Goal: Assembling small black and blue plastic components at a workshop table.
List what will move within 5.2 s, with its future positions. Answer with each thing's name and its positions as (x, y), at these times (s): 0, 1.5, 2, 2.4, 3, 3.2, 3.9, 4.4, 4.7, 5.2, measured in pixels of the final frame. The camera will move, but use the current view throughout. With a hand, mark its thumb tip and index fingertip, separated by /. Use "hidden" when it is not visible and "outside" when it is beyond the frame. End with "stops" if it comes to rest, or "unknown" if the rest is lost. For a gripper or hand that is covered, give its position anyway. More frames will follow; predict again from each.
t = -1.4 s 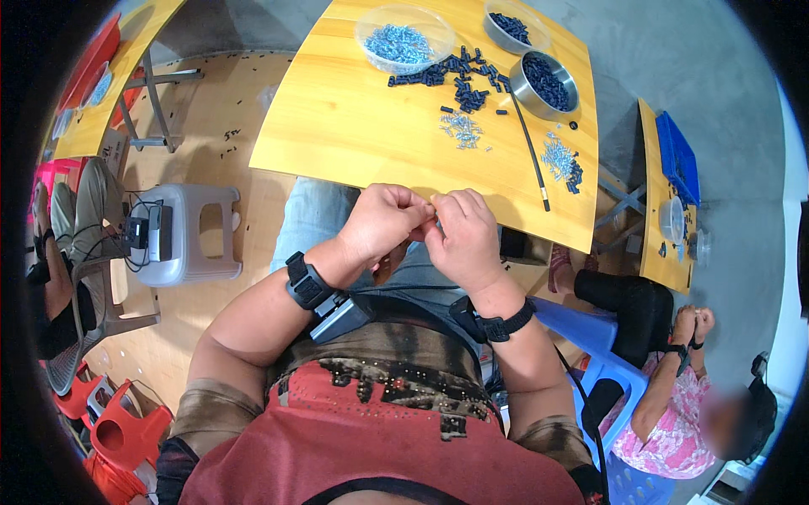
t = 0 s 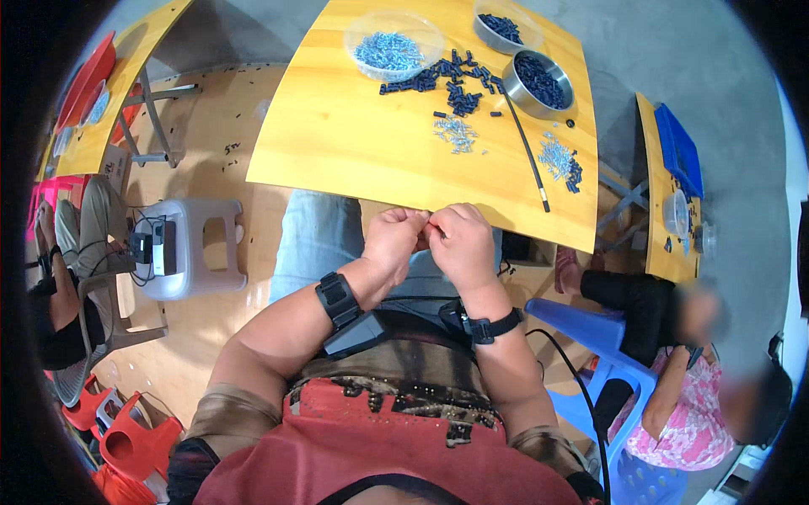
black plastic sleeve: (496, 114) (496, 114) (496, 114) (493, 115) (459, 161) (445, 181) (432, 207) (433, 205) (434, 209) (430, 196)
left hand: (422, 210)/(429, 221) (432, 209)/(440, 216) (400, 175)/(406, 172) (403, 174)/(410, 172) (422, 177)/(426, 173) (426, 181)/(432, 177) (420, 207)/(426, 206) (422, 204)/(431, 209) (426, 207)/(435, 212) (421, 200)/(426, 204)
right hand: (428, 227)/(438, 229) (504, 272)/(505, 271) (507, 136)/(507, 131) (496, 121)/(494, 118) (461, 173)/(465, 164) (447, 194)/(452, 183) (440, 213)/(441, 204) (444, 215)/(444, 205) (435, 222)/(442, 206) (483, 184)/(484, 173)

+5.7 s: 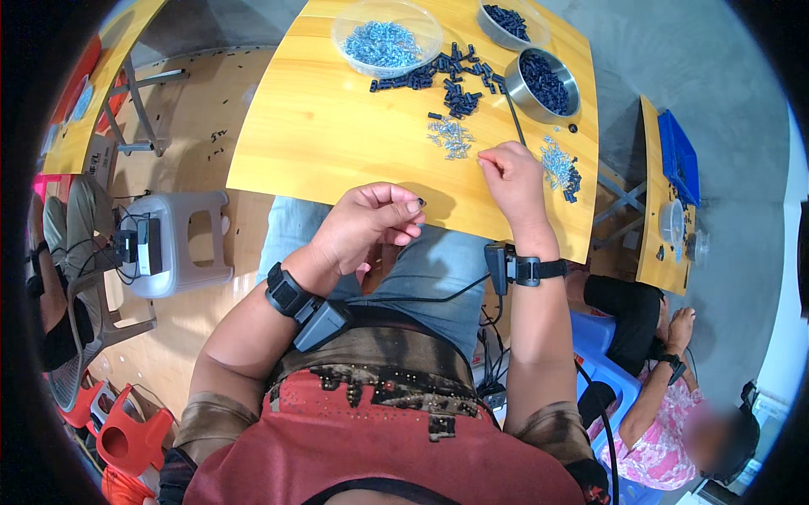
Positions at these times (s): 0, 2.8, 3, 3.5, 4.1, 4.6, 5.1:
black plastic sleeve: (421, 202) (407, 158) stops
left hand: (412, 205)/(415, 208) (396, 165)/(401, 168) (392, 153)/(397, 157) unknown
right hand: (484, 164)/(484, 162) (480, 170)/(484, 161) (478, 154)/(481, 149) (480, 146)/(483, 144) (459, 106)/(459, 106) (459, 107)/(459, 110) (455, 111)/(457, 113)

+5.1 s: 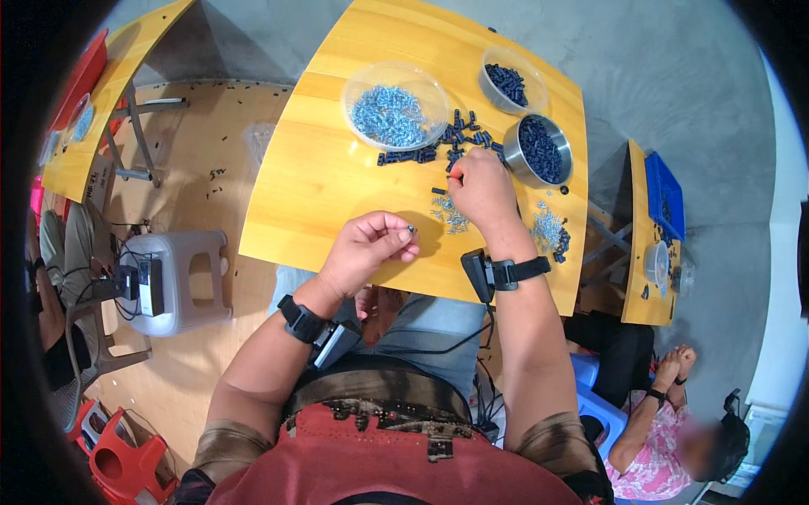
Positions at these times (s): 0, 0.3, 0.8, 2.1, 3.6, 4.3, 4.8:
black plastic sleeve: (412, 230) (410, 227) (421, 239) (441, 277) (433, 280) (427, 275) (425, 284)
small black plastic plug: (450, 177) (455, 191) hidden (448, 275) (438, 277) stops
left hand: (402, 237)/(407, 233) (400, 232)/(404, 230) (415, 246)/(417, 241) (431, 284)/(434, 279) (426, 283)/(427, 286) (421, 282)/(422, 280) (417, 277)/(423, 283)
right hand: (456, 180)/(458, 182) (463, 199)/(468, 197) (426, 255)/(434, 251) (457, 279)/(457, 269) (445, 278)/(446, 273) stops

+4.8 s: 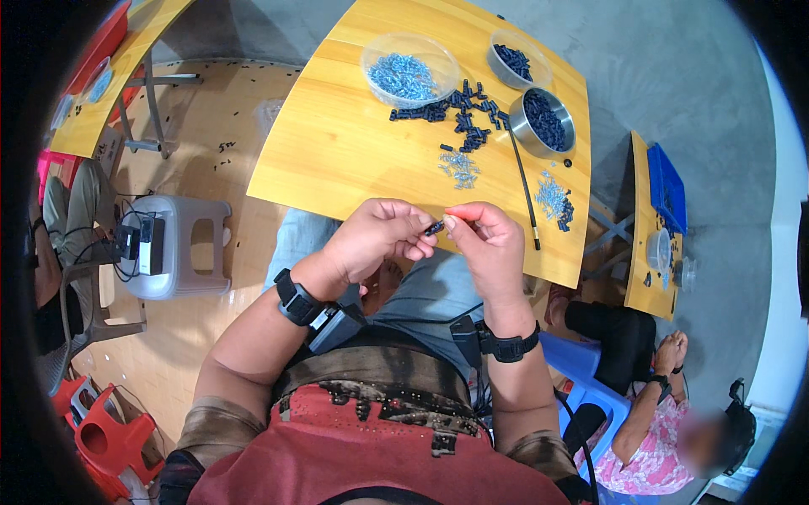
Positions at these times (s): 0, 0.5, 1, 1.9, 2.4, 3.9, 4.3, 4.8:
black plastic sleeve: (431, 230) (438, 224) (435, 213) hidden hidden hidden hidden hidden
left hand: (424, 221)/(429, 229) (429, 229)/(432, 232) (425, 218)/(429, 222) (431, 233)/(436, 242) (427, 239)/(432, 250) (428, 251)/(434, 258) stops
right hand: (446, 222)/(448, 217) (447, 223)/(448, 219) (430, 234)/(439, 211) (433, 251)/(441, 232) (433, 255)/(438, 234) (433, 267)/(445, 267) (434, 268)/(443, 270) (433, 262)/(441, 255)

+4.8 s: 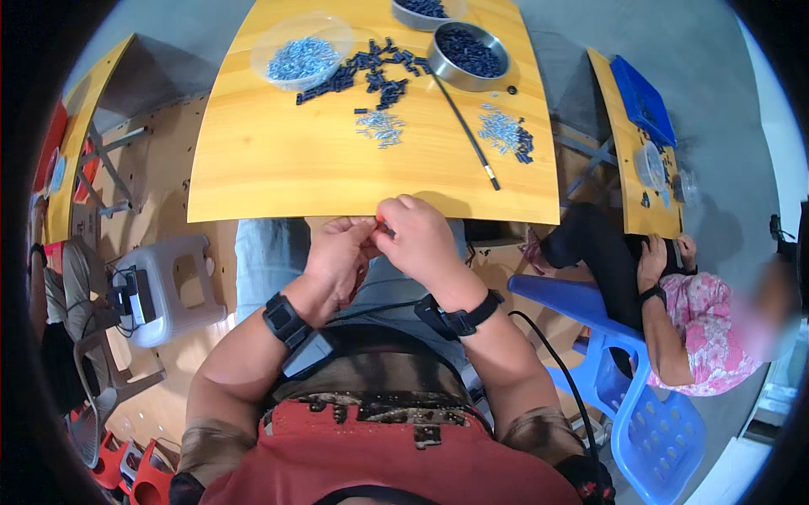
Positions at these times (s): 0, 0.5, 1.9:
left hand: (368, 220)/(377, 230) (385, 237)/(395, 247) (326, 164)/(336, 170)
right hand: (380, 233)/(385, 224) (470, 262)/(475, 249) (413, 129)/(415, 125)

